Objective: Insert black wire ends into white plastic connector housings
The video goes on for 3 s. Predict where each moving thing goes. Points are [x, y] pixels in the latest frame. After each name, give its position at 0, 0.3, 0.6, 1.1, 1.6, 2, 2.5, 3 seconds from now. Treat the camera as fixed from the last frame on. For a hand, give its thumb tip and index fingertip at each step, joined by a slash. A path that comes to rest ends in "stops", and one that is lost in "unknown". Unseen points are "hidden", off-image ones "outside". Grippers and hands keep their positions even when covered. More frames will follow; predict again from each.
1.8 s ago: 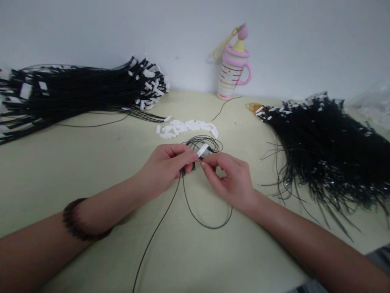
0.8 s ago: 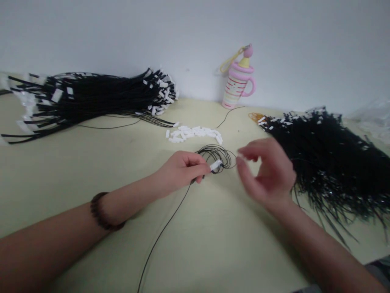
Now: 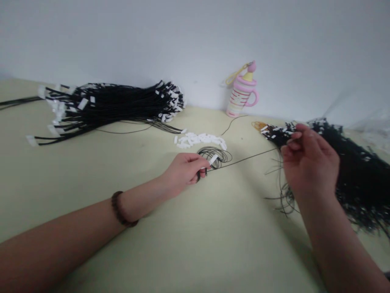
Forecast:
looped black wire bundle with white connectors: [210, 160] [211, 159] [213, 159] [215, 161] [216, 161] [219, 162] [219, 159] [215, 155]
left hand: [211, 164]/[210, 170] [210, 160]/[210, 166] [211, 161]/[210, 167] [211, 162]/[212, 169] [213, 164]/[211, 171] [216, 168]/[211, 178] [217, 169]/[217, 170] [212, 156]/[209, 163]
right hand: [304, 131]/[301, 129] [302, 132]/[302, 126] [228, 175]/[223, 173] [225, 174]/[221, 176] [225, 174]/[222, 176] [223, 175]/[220, 177] [226, 170]/[222, 171] [221, 174]/[216, 170]

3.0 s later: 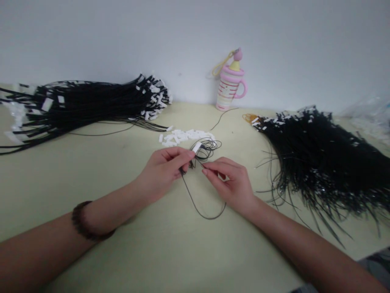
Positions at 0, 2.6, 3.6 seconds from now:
right hand: [207, 173]/[200, 169] [217, 172]/[210, 172] [217, 174]/[209, 173]

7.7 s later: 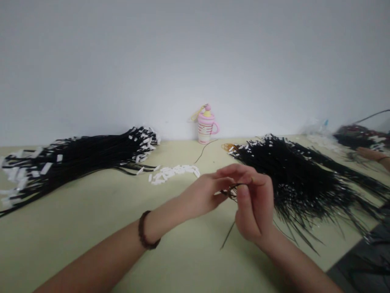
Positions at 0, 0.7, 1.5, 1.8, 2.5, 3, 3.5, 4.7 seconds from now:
long black wire bundle with a white connector: [238, 192] [184, 182] [193, 223] [184, 223] [180, 229] [187, 234] [211, 252] [205, 242]
white plastic connector housing: hidden hidden hidden hidden hidden [196, 174] [205, 193] [200, 197]
left hand: [230, 194]/[238, 190] [162, 117]/[168, 126] [187, 178]/[184, 184] [183, 178]/[179, 184] [179, 179]/[180, 181] [181, 183]/[184, 186] [198, 216]/[202, 217] [195, 200]/[195, 207]
right hand: [240, 187]/[240, 186] [202, 218]/[190, 223] [195, 201]/[196, 205] [215, 237]/[221, 246] [230, 189]/[235, 192] [194, 180]/[196, 179] [207, 190]/[204, 190] [202, 198]/[202, 197]

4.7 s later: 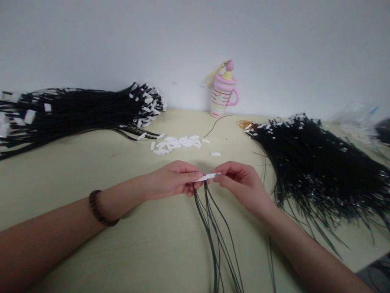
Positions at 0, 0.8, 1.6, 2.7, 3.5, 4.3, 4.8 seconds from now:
long black wire bundle with a white connector: [213, 228] [212, 226] [210, 224] [209, 219] stops
white plastic connector housing: [211, 176] [210, 172] [208, 166] [206, 161] [205, 159] stops
left hand: [204, 177]/[203, 185] [206, 173]/[204, 181] [204, 166]/[201, 174] [201, 163]/[202, 169] [201, 161]/[202, 167] stops
right hand: [214, 177]/[214, 176] [212, 177]/[215, 173] [210, 182]/[211, 184] [305, 127]/[301, 127] [224, 180]/[228, 192] [224, 179]/[228, 190] [227, 175]/[225, 186]

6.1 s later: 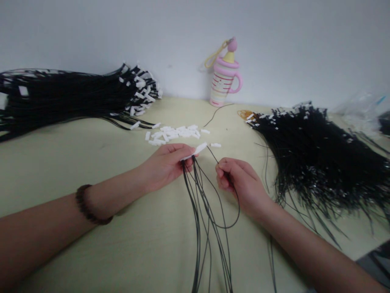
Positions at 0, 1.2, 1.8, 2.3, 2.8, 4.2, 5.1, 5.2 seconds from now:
long black wire bundle with a white connector: [206, 212] [204, 227] [191, 229] [199, 220] [200, 220] [199, 212] [199, 217] [198, 217]
white plastic connector housing: [200, 148] [211, 166] [213, 169] [208, 166] [206, 164] [201, 155] [205, 161] [204, 161]
left hand: [197, 151]/[198, 157] [205, 169]/[205, 176] [202, 168]/[195, 176] [203, 166]/[199, 175] [202, 165]/[196, 174] [197, 155]/[190, 166] [201, 163]/[195, 173] [201, 163]/[193, 173]
right hand: [220, 164]/[221, 178] [220, 171]/[215, 180] [217, 169]/[209, 163] [204, 190]/[195, 190] [210, 187]/[202, 185] [220, 171]/[220, 179] [216, 173]/[217, 181] [216, 171]/[216, 179]

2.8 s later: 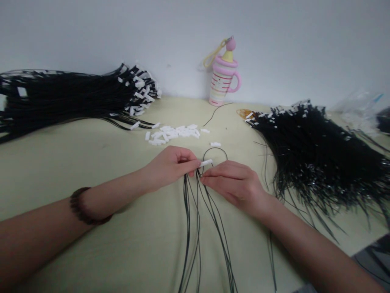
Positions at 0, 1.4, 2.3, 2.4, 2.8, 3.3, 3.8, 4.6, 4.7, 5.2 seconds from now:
long black wire bundle with a white connector: [201, 218] [200, 210] [199, 215] [199, 215] [199, 215] [199, 216] [200, 217] [186, 223] [186, 220] [194, 213]
white plastic connector housing: [206, 163] [201, 154] [205, 160] [205, 160] [205, 161] [206, 165] [206, 163] [209, 176] [204, 172] [203, 162]
left hand: [202, 164]/[197, 173] [197, 154]/[190, 165] [202, 162]/[195, 172] [201, 162]/[193, 172] [201, 162]/[195, 172] [200, 165]/[196, 173] [201, 165]/[198, 173] [199, 174]/[194, 182] [197, 171]/[191, 178] [198, 163]/[193, 172]
right hand: [210, 185]/[203, 183] [220, 169]/[220, 178] [216, 171]/[217, 180] [216, 170]/[216, 178] [215, 170]/[214, 177] [214, 172]/[211, 177] [214, 169]/[211, 174] [228, 154]/[224, 145] [240, 147]/[237, 140] [200, 192]/[201, 182]

